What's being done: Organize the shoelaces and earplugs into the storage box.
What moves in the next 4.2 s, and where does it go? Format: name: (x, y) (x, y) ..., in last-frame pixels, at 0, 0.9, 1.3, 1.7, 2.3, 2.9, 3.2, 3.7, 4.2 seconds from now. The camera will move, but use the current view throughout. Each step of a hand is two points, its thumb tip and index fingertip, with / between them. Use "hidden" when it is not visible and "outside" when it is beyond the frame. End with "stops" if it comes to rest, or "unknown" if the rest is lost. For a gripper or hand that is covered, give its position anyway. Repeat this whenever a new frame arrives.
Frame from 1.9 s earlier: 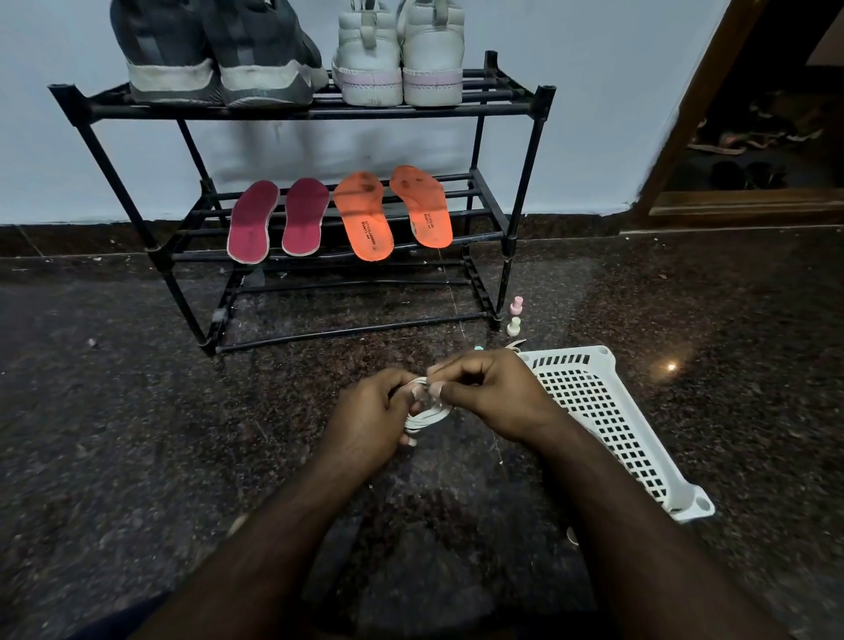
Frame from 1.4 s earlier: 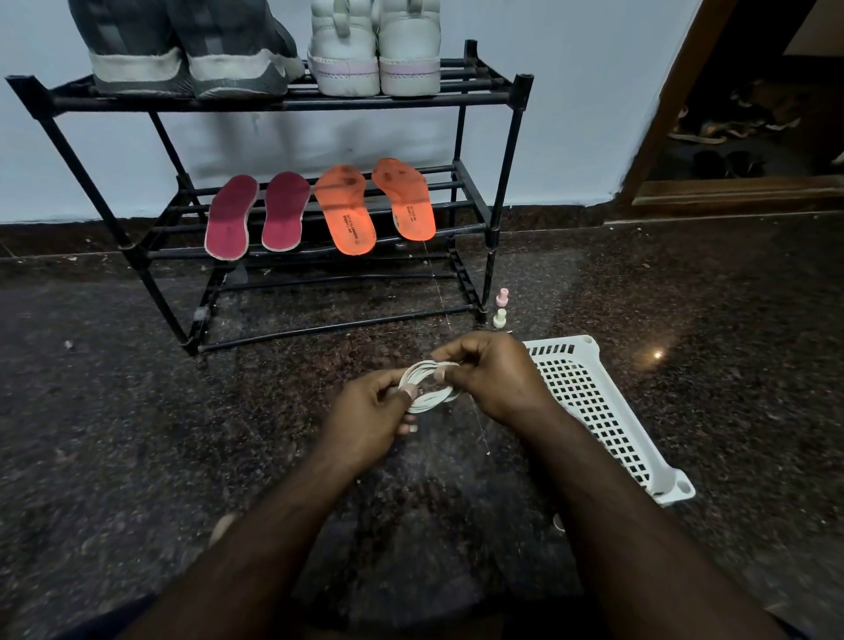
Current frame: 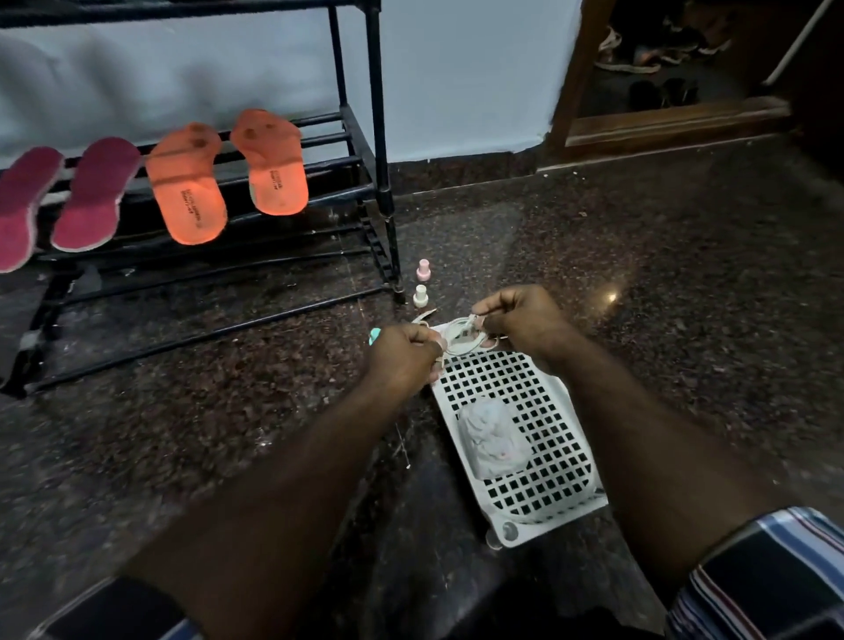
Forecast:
white shoelace: (460, 337) (463, 359) (464, 360) (449, 367) stops
white shoelace: (423, 317) (423, 317) (423, 317) (423, 317) (393, 348) (266, 453) (246, 445) (352, 424) (312, 441)
white plastic basket: (514, 429) (514, 429) (514, 429) (514, 429) (514, 429) (514, 429) (514, 429) (489, 439) (494, 413)
left hand: (438, 347)/(442, 351) (450, 369)/(451, 364) (445, 366)/(445, 360) (375, 406)/(379, 398) (315, 416)/(331, 420) (247, 449)/(245, 463) (181, 434)/(186, 438) (357, 427)/(360, 416) (366, 426)/(369, 425)
right hand: (482, 329)/(476, 318) (471, 349)/(468, 339) (477, 337)/(472, 337) (457, 322)/(450, 325) (373, 383)/(376, 385) (302, 420)/(289, 400) (345, 423)/(331, 410) (399, 417)/(408, 403) (417, 390)/(415, 387)

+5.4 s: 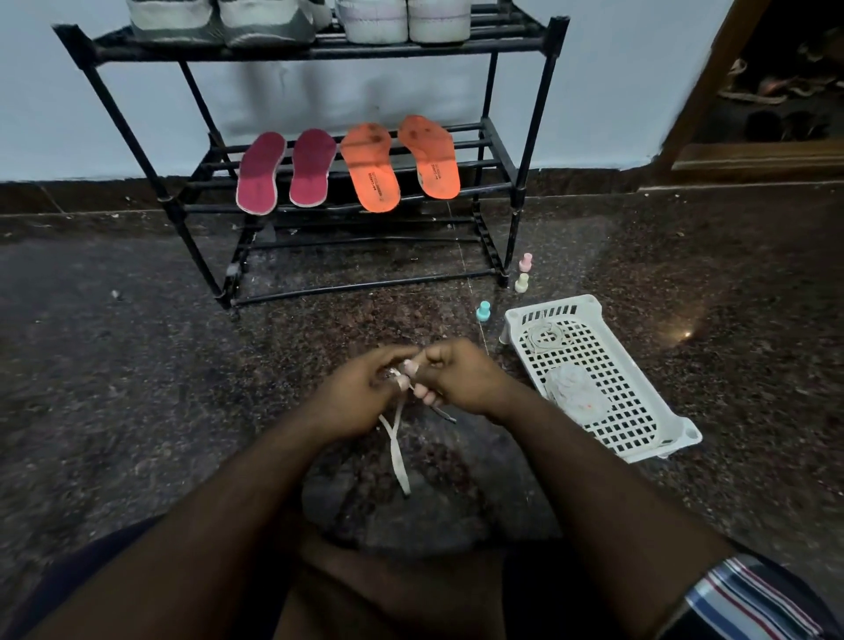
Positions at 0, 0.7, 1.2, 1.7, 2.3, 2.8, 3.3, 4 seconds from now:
white shoelace: (400, 409) (385, 386) (393, 372) (406, 355) (413, 353) (416, 331) (425, 341) (422, 330)
left hand: (403, 381)/(419, 357) (398, 339)/(408, 346) (402, 346)/(422, 344) (400, 334)/(419, 331) (412, 348)/(412, 349) (396, 331)/(410, 327) (423, 350)/(429, 352) (397, 338)/(417, 334)
right hand: (408, 370)/(409, 382) (408, 356)/(398, 360) (413, 325)/(402, 319) (407, 343)/(395, 353) (423, 348)/(413, 360) (415, 305)/(397, 304) (433, 322)/(429, 333) (422, 312)/(402, 311)

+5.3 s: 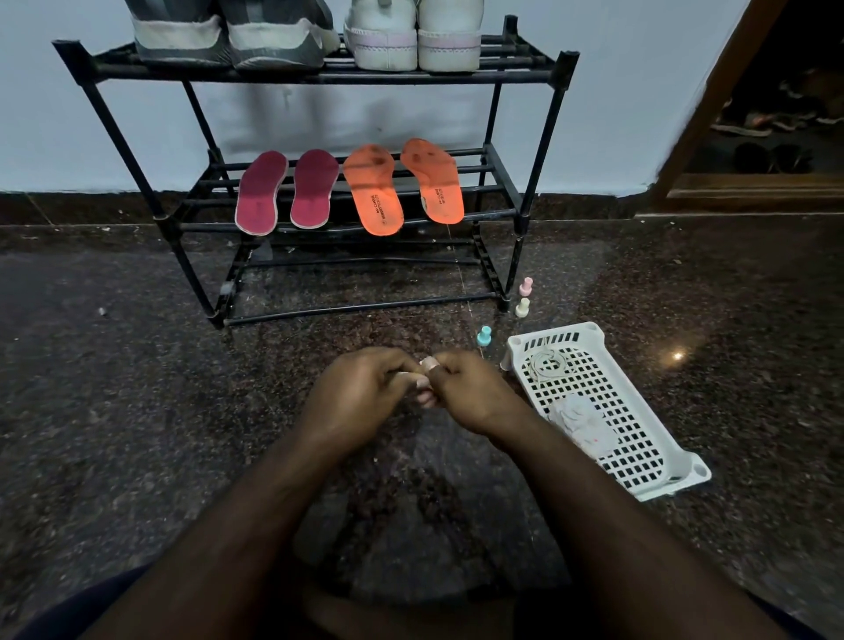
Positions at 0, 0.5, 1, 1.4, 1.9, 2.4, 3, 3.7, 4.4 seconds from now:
white shoelace: (425, 372) (432, 368) (439, 370) (427, 372) (422, 364) (415, 355) (417, 365) (427, 387) (412, 367)
left hand: (421, 375)/(425, 376) (414, 372)/(434, 373) (425, 358)/(442, 357) (410, 359)/(423, 364) (395, 349)/(408, 357) (393, 342)/(402, 353) (398, 351)/(405, 349) (415, 362)/(431, 353) (398, 354)/(409, 349)
right hand: (422, 360)/(421, 388) (431, 331)/(421, 352) (434, 322)/(437, 357) (428, 331)/(409, 361) (423, 332)/(409, 351) (430, 330)/(431, 333) (418, 357)/(425, 338) (420, 367)/(422, 356) (415, 360)/(418, 338)

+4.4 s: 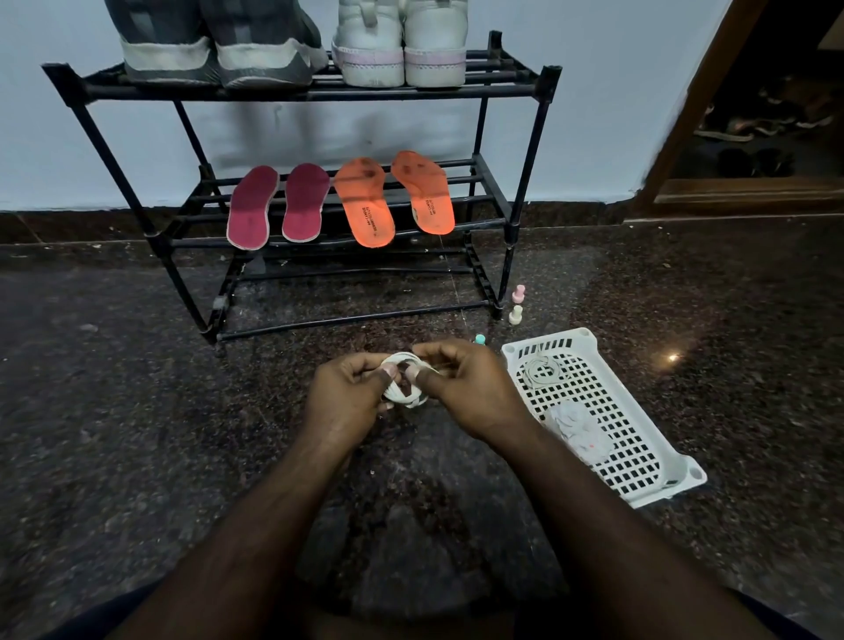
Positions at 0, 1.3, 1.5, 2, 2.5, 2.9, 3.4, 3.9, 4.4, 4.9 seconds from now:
white shoelace: (406, 379) (437, 355) (458, 343) (519, 328) (565, 323) (586, 337) (593, 352) (592, 354) (583, 355) (580, 361)
left hand: (392, 365)/(402, 360) (419, 343)/(426, 338) (439, 335)/(444, 329) (497, 322)/(505, 319) (543, 316)/(544, 314) (554, 332)/(565, 329) (538, 356)/(543, 353) (561, 348)/(552, 347) (571, 354)/(563, 350) (564, 360)/(560, 363)
right hand: (408, 371)/(411, 349) (451, 353)/(449, 336) (469, 345)/(469, 325) (536, 322)/(530, 307) (562, 321)/(559, 307) (592, 331)/(592, 325) (601, 349)/(600, 345) (597, 349)/(598, 346) (594, 351)/(596, 345) (599, 358)/(594, 354)

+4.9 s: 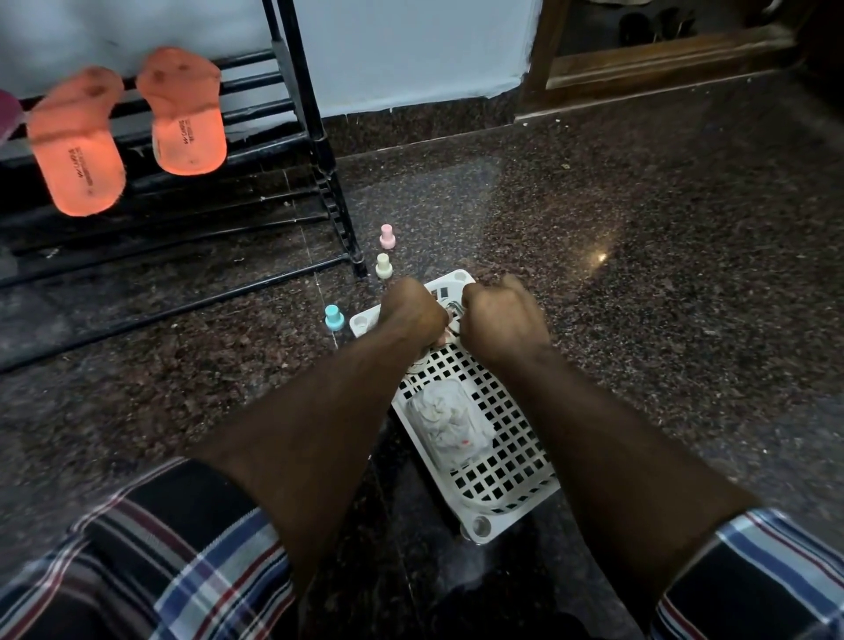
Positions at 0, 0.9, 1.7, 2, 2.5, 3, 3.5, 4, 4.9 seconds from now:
teal earplug: (334, 317) (334, 317) (334, 317) (334, 317) (334, 317) (334, 317) (334, 317) (334, 317) (317, 310)
left hand: (439, 318)/(434, 324) (441, 329)/(470, 318) (438, 328)/(450, 324) (439, 327)/(446, 322) (440, 328)/(453, 323) (441, 330)/(450, 317) (410, 306)/(413, 301) (317, 357)/(312, 362) (335, 310)/(328, 307)
right hand: (475, 310)/(472, 305) (478, 314)/(477, 312) (475, 317)/(469, 312) (478, 324)/(466, 314) (469, 334)/(468, 327) (463, 331)/(462, 315) (486, 297)/(477, 288) (362, 292)/(354, 291) (377, 260)/(373, 257)

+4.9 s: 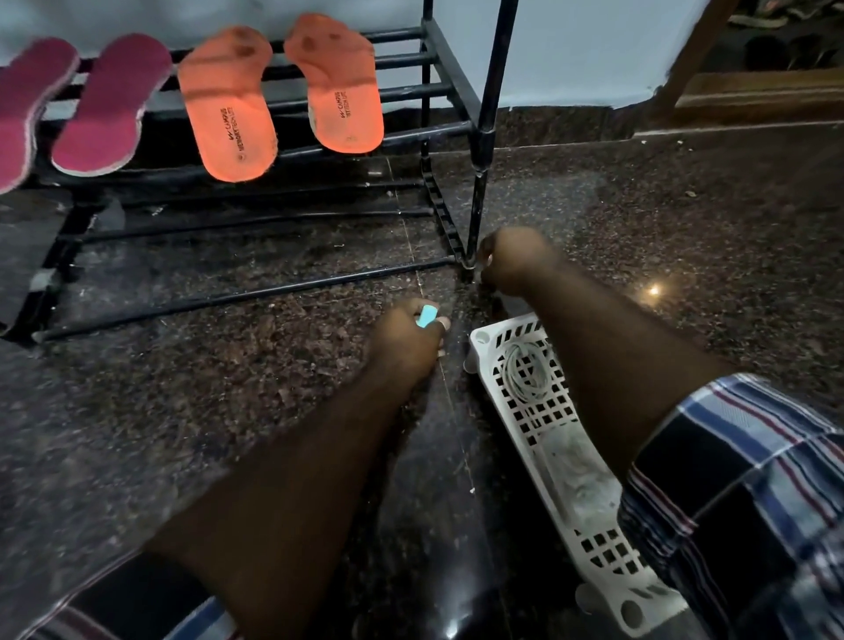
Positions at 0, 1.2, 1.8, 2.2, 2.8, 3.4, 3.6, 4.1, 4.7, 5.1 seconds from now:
teal earplug: (427, 315) (453, 360) (515, 486) (503, 471) (556, 440) (581, 427) (602, 427) (617, 435) (719, 424) (663, 426)
pink earplug: hidden (484, 339) (553, 467) (549, 448) (614, 437) (665, 464) (659, 473) stops
cream earplug: hidden (516, 381) (685, 414) (623, 415) (641, 439) stops
left hand: (445, 318)/(439, 314) (484, 372)/(489, 343) (552, 490)/(560, 469) (553, 473)/(557, 454) (608, 450)/(604, 430) (610, 449)/(593, 429) (626, 455)/(609, 427) (623, 462)/(604, 431) (587, 436)/(572, 406) (554, 453)/(537, 418)
right hand: (494, 270)/(487, 265) (509, 367)/(506, 328) (703, 433)/(686, 410) (653, 414)/(621, 397) (645, 439)/(633, 402) (656, 476)/(671, 454) (647, 485)/(653, 459) (679, 447)/(682, 431) (722, 427)/(726, 406) (681, 433)/(665, 411)

